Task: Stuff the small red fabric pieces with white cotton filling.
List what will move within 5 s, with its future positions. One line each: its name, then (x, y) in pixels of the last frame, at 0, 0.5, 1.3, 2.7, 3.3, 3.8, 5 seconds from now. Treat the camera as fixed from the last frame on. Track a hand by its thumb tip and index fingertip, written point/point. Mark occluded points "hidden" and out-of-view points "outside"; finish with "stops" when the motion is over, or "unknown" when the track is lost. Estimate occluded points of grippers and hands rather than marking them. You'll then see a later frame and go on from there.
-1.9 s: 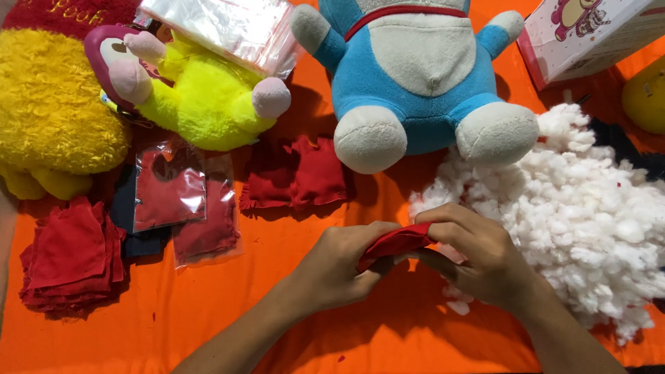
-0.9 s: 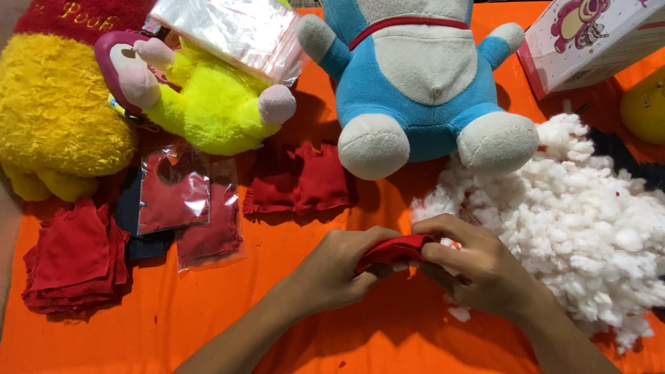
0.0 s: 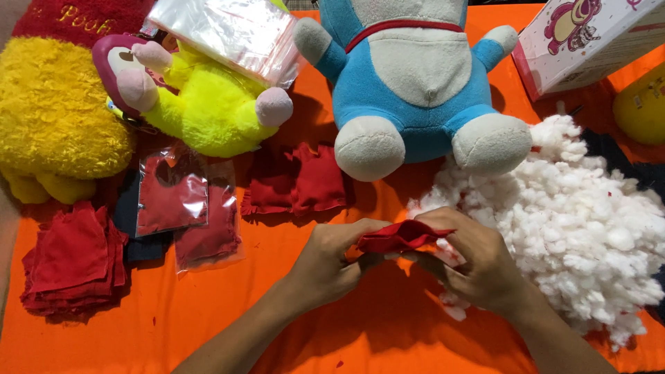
small red fabric pouch: (400, 237) (402, 229) (387, 227) (400, 241) (388, 247) (386, 245) (393, 251)
left hand: (392, 254)/(397, 228) (399, 252)/(399, 230) (393, 243)/(395, 228) (402, 256)/(407, 234) (391, 259)/(400, 239) (389, 255)/(399, 230) (394, 268)/(401, 233)
right hand: (408, 259)/(411, 225) (410, 251)/(404, 225) (407, 254)/(396, 228) (418, 251)/(414, 235) (410, 263)/(407, 243) (407, 262)/(398, 241) (413, 266)/(407, 249)

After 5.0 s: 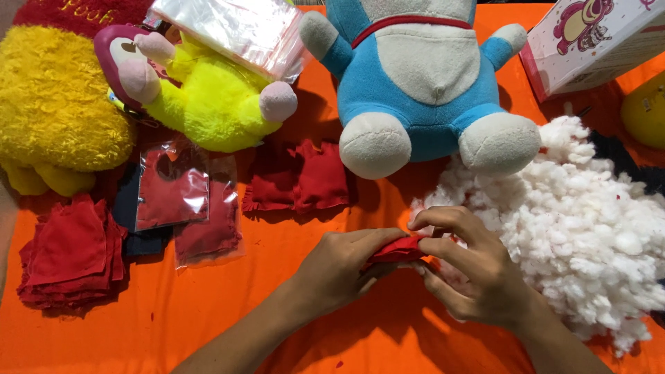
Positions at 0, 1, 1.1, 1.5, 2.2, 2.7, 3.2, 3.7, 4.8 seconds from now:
left hand: (398, 267)/(406, 232) (396, 256)/(402, 227) (395, 257)/(403, 230) (397, 260)/(405, 229) (404, 268)/(413, 235) (399, 264)/(412, 237) (407, 265)/(415, 233) (407, 261)/(408, 238) (403, 249)/(413, 229)
right hand: (418, 265)/(411, 248) (415, 267)/(398, 246) (416, 273)/(411, 265) (414, 267)/(418, 253) (413, 277)/(408, 252) (425, 271)/(421, 249) (423, 276)/(428, 264) (416, 275)/(418, 259) (435, 236)/(410, 205)

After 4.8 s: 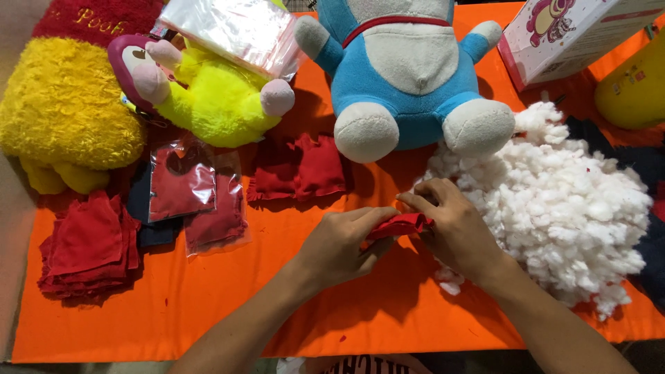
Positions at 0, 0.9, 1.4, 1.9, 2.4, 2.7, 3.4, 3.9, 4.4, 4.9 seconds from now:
small white cotton tuft: hidden hidden hidden (424, 197) (439, 196) (423, 200) (415, 229) (408, 221) (414, 210) (417, 209)
left hand: (396, 232)/(405, 213) (399, 242)/(407, 222) (399, 242)/(407, 218) (394, 243)/(406, 223) (398, 238)/(404, 222) (398, 238)/(400, 229) (388, 240)/(403, 222) (388, 236)/(406, 214) (398, 232)/(396, 222) (389, 234)/(400, 218)
right hand: (427, 223)/(402, 194) (430, 227)/(408, 199) (423, 227)/(415, 185) (427, 204)/(425, 193) (448, 196)/(437, 181) (435, 208)/(414, 195) (424, 239)/(416, 232) (417, 229)/(411, 223) (420, 218)/(419, 210) (424, 217)/(419, 211)

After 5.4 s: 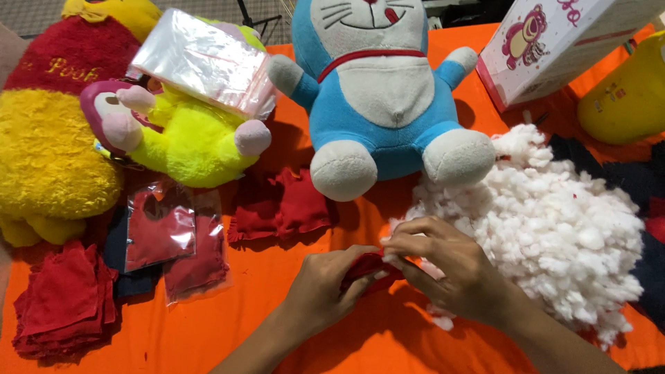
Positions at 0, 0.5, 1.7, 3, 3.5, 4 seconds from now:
small red fabric pouch: (372, 270) (374, 273) (374, 270) (383, 280) (392, 293) (389, 292)
left hand: (373, 273)/(379, 253) (386, 281)/(383, 256) (384, 283)/(387, 254) (376, 291)/(391, 273) (379, 304)/(398, 280) (381, 305)/(398, 279)
right hand: (392, 265)/(389, 247) (402, 281)/(385, 267) (396, 282)/(389, 264) (399, 254)/(390, 231) (402, 252)/(399, 243) (398, 254)/(398, 242)

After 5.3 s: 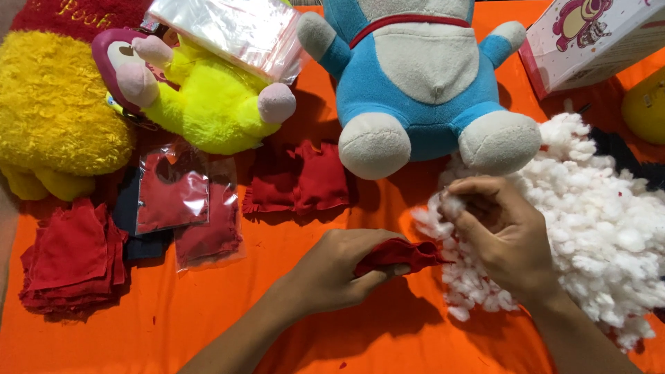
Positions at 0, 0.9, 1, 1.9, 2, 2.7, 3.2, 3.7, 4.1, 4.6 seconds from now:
small red fabric pouch: (400, 256) (388, 243) (390, 244) (394, 249) (396, 249) (396, 245) (397, 253) stops
small white cotton tuft: (452, 206) (422, 229) (422, 225) hidden hidden hidden hidden hidden hidden hidden
left hand: (404, 271)/(409, 252) (402, 258)/(403, 234) (403, 258)/(404, 234) (390, 261)/(405, 232) (390, 261)/(405, 232) (408, 265)/(411, 236) (387, 266)/(407, 243) (390, 264)/(411, 243) (400, 273)/(415, 237) (383, 262)/(405, 237)
right hand: (449, 211)/(453, 189) (424, 239)/(422, 226) (429, 238)/(419, 225) (424, 258)/(415, 244) (415, 268)/(410, 243) (421, 253)/(421, 241) (415, 261)/(414, 248) (423, 265)/(417, 253) (423, 265)/(422, 254) (416, 261)/(425, 255)

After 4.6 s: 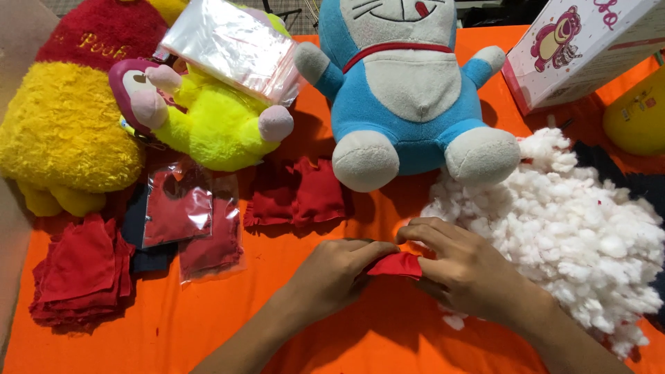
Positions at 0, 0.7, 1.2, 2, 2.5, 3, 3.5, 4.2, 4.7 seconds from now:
small red fabric pouch: (394, 265) (387, 259) (390, 250) (388, 228) (391, 232) (399, 249) (400, 248) (382, 257) (382, 263)
left hand: (377, 273)/(397, 248) (378, 267)/(397, 246) (390, 261)/(402, 236) (392, 254)/(391, 237) (393, 260)/(392, 244) (391, 264)/(387, 255) (393, 265)/(396, 246) (391, 268)/(395, 250) (386, 274)/(394, 260)
right hand: (407, 271)/(416, 265) (411, 264)/(416, 264) (416, 261)/(414, 239) (401, 258)/(394, 240) (409, 252)/(411, 254) (403, 276)/(402, 241) (403, 266)/(402, 243) (397, 275)/(400, 251) (402, 279)/(402, 264)

